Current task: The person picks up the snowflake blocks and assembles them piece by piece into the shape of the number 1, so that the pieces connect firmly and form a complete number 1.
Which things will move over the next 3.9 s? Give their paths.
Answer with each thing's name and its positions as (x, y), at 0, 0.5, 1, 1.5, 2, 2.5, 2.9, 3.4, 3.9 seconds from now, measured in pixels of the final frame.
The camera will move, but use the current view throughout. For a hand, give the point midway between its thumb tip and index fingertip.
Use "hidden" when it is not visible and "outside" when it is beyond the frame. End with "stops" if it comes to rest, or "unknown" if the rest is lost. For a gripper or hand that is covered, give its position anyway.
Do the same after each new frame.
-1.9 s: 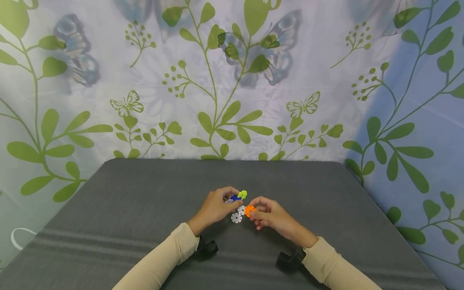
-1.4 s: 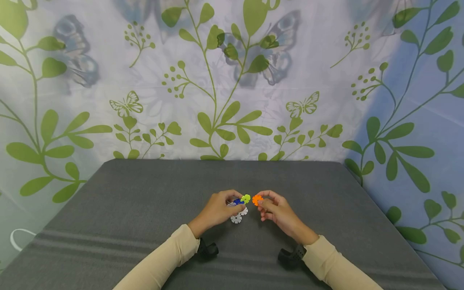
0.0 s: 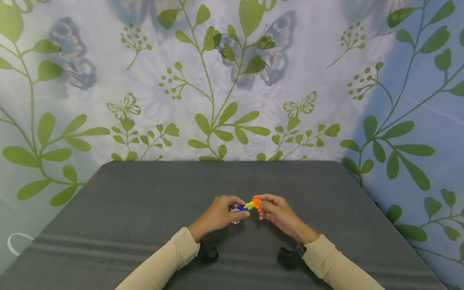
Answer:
multicolored snowflake block chain: (241, 208) (242, 210) (241, 210) (237, 212) (233, 209) (226, 203) (223, 201) (224, 203) (226, 204)
orange snowflake block: (257, 203) (256, 206) (254, 205) (252, 207) (248, 204) (241, 196) (238, 194) (238, 198) (241, 199)
left hand: (252, 212) (252, 213) (253, 211) (251, 211) (251, 207) (243, 199) (240, 198) (241, 201) (243, 202)
right hand: (259, 202) (258, 205) (257, 203) (256, 203) (255, 202) (253, 209) (246, 209) (246, 213) (249, 209)

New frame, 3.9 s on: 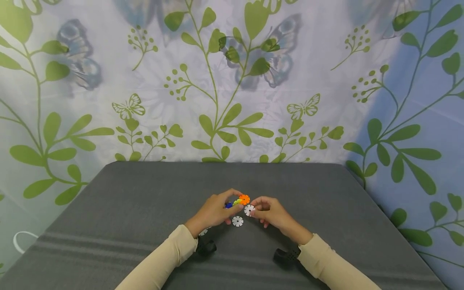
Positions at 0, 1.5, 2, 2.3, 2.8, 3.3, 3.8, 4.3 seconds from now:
orange snowflake block: (244, 200) (248, 208) stops
white snowflake block: (249, 210) (258, 204) stops
left hand: (246, 203) (250, 210) (251, 211) stops
right hand: (252, 210) (261, 202) (260, 204) stops

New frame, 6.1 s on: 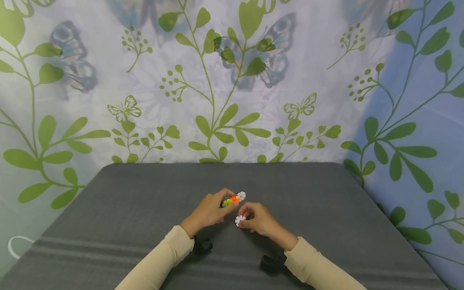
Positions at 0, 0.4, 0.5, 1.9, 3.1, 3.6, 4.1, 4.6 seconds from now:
multicolored snowflake block chain: (224, 205) (227, 208) (228, 210) (233, 215) (234, 212) (234, 216) (246, 216) (257, 219)
orange snowflake block: (235, 200) (239, 204) (240, 205) (245, 212) (244, 211) (249, 208) (257, 203) (259, 201)
white snowflake block: (241, 196) (245, 200) (247, 202) (252, 209) (250, 209) (256, 203) (263, 197) (259, 194)
white snowflake block: (240, 221) (254, 213) (257, 211) (259, 208) (257, 207) (262, 201) (269, 193) (261, 188)
left hand: (240, 203) (243, 207) (244, 209) (249, 216) (248, 215) (246, 217) (256, 217) (261, 223)
right hand: (242, 221) (256, 211) (259, 210) (260, 205) (260, 204) (267, 199) (272, 189) (263, 184)

